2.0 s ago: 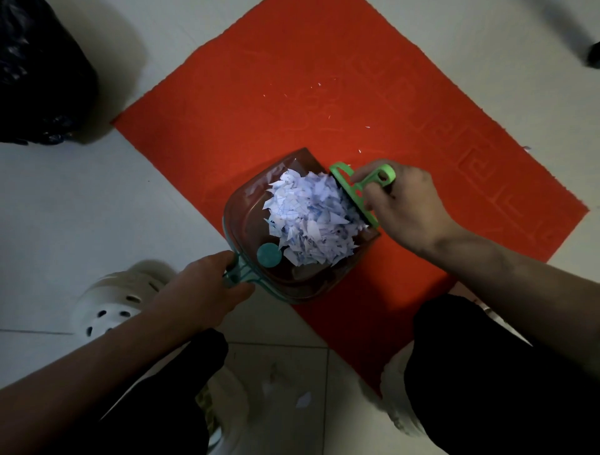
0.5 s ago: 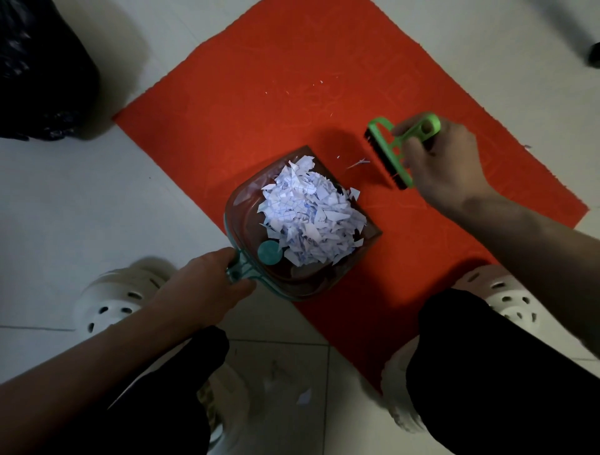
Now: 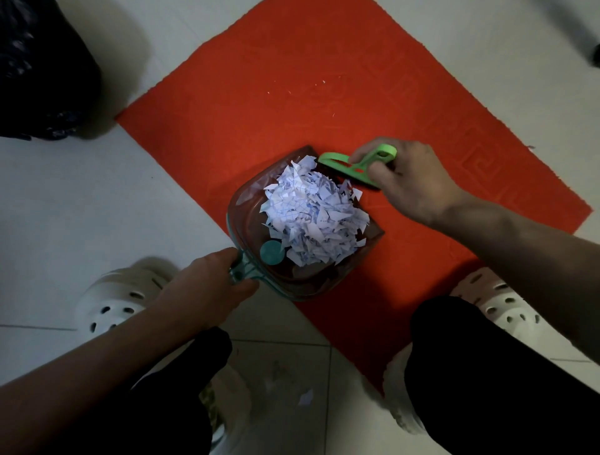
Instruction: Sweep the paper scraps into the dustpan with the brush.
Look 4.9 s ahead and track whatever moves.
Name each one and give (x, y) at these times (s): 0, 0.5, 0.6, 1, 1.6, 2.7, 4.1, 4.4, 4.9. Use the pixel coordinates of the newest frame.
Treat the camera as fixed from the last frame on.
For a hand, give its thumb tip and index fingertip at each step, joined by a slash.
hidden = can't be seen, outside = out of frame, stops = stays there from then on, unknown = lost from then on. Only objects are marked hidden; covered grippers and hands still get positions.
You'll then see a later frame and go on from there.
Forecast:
translucent teal dustpan: (297, 227) (296, 227) (296, 227) (296, 227) (292, 227) (291, 229) (275, 219) (243, 217) (242, 198)
green hand brush: (356, 167) (353, 176) (358, 177) (357, 169) (320, 207) (385, 163) (393, 158) (386, 159) (328, 164)
pile of paper scraps: (314, 214) (314, 214) (314, 214) (314, 214) (292, 230) (295, 229) (282, 219) (255, 217) (250, 199)
left hand: (257, 276)/(239, 278) (257, 277)/(241, 277) (257, 276)/(240, 278) (256, 276)/(241, 278) (254, 279)/(236, 279) (250, 281)/(235, 278) (233, 281)/(214, 280) (199, 285)/(177, 284) (220, 269)/(200, 271)
right hand: (373, 162)/(352, 163) (368, 175)/(350, 174) (374, 168)/(352, 166) (368, 169)/(354, 169) (331, 211)/(315, 204) (403, 152)/(383, 149) (425, 156)/(404, 142) (417, 155)/(398, 142) (358, 160)/(343, 147)

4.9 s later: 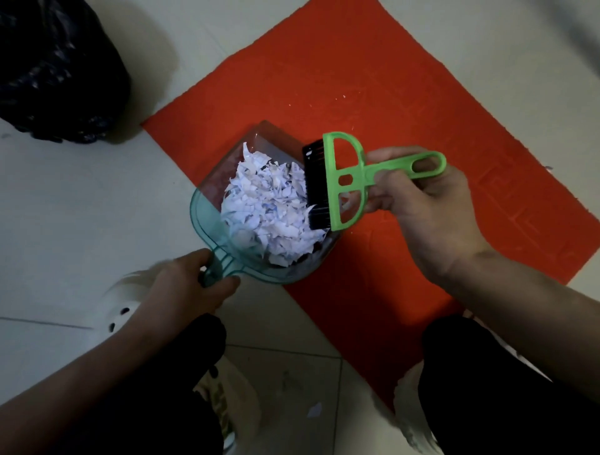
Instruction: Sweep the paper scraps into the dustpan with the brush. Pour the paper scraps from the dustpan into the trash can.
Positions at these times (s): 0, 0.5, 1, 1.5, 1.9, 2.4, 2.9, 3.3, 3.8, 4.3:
translucent teal dustpan: (262, 206) (229, 162) (208, 145) outside outside outside outside outside outside outside
green hand brush: (351, 178) (368, 123) (305, 97) outside outside outside outside outside outside (18, 3)
pile of paper scraps: (270, 208) (244, 163) (225, 149) (32, 72) outside outside outside outside (26, 34) (26, 34)
left hand: (238, 275)/(219, 277) (220, 236)/(202, 247) (211, 232)/(190, 246) outside outside outside outside outside outside outside
right hand: (381, 176)/(367, 162) (402, 124)/(392, 107) (342, 76)/(314, 58) outside outside outside outside outside outside outside

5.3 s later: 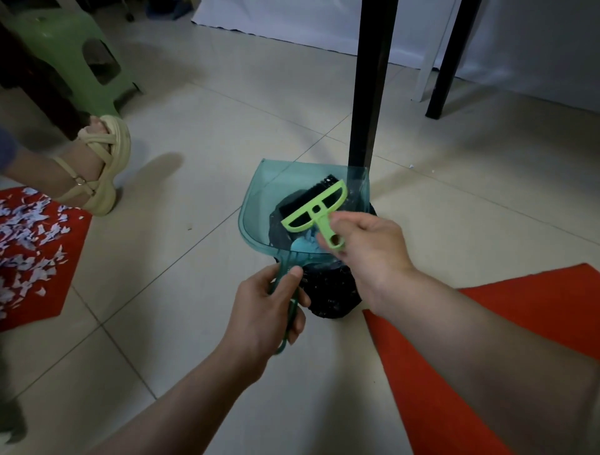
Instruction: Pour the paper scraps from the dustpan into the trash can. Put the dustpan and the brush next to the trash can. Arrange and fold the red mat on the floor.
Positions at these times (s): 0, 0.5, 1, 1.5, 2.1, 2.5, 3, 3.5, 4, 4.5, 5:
translucent teal dustpan: (300, 214) (309, 215) (325, 226) (325, 225) (326, 216) stops
green hand brush: (315, 208) (308, 229) (326, 239) (327, 240) (330, 235) stops
red mat: (511, 366) (511, 366) (511, 366) (511, 366) (511, 366) (511, 366) (511, 366) outside outside outside outside
left hand: (296, 267)/(308, 272) (292, 253)/(308, 277) (297, 261)/(308, 281) (292, 275)/(302, 288) (315, 306)/(299, 278) outside outside outside outside outside outside
right hand: (331, 220)/(325, 217) (359, 236)/(353, 248) (380, 262)/(369, 265) (395, 279)/(382, 281) (412, 361)/(408, 367) outside outside outside outside outside outside

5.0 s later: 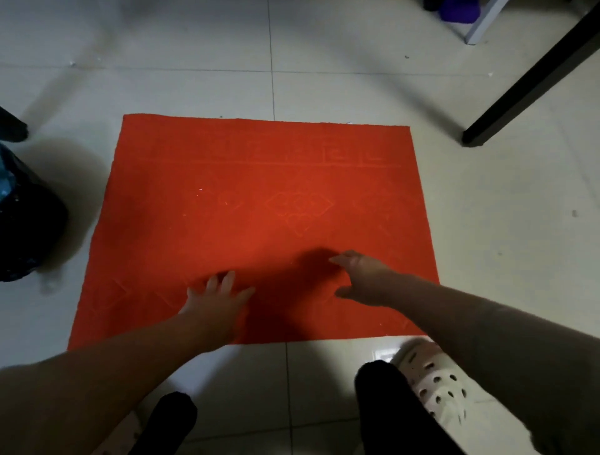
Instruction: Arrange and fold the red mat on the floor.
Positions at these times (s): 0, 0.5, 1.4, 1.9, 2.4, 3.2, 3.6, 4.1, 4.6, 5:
red mat: (262, 220) (276, 225) (276, 225) (276, 224) (266, 226) (280, 221) (280, 221) (280, 221) (277, 218) (288, 218)
left hand: (240, 326)/(257, 281) (286, 327)/(298, 272) (282, 328)/(301, 274) (284, 329)/(302, 273) (284, 327)/(302, 274) (287, 328)/(299, 273) (201, 291)/(182, 256) (119, 312)/(80, 325) (131, 304)/(124, 289) (190, 299)/(195, 284)
right hand: (336, 291)/(331, 253) (347, 307)/(353, 259) (409, 289)/(447, 280) (420, 273)/(423, 262) (343, 290)/(343, 255) (317, 302)/(306, 269) (299, 294)/(296, 282) (220, 304)/(206, 276) (222, 312)/(205, 277) (224, 316)/(206, 277)

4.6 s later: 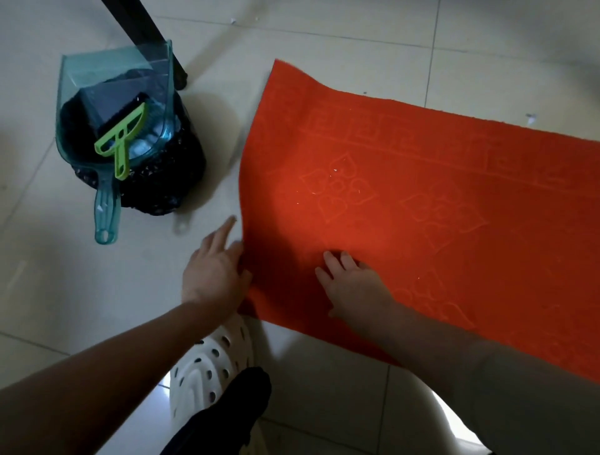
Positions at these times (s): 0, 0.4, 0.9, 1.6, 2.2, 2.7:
left hand: (249, 269)/(245, 251) (299, 280)/(302, 265) (296, 292)/(300, 273) (290, 289)/(312, 250) (303, 316)/(311, 258) (310, 317)/(312, 260)
right hand: (328, 303)/(317, 261) (329, 309)/(318, 262) (325, 306)/(303, 236) (333, 312)/(326, 252) (367, 320)/(384, 257) (371, 320)/(386, 256)

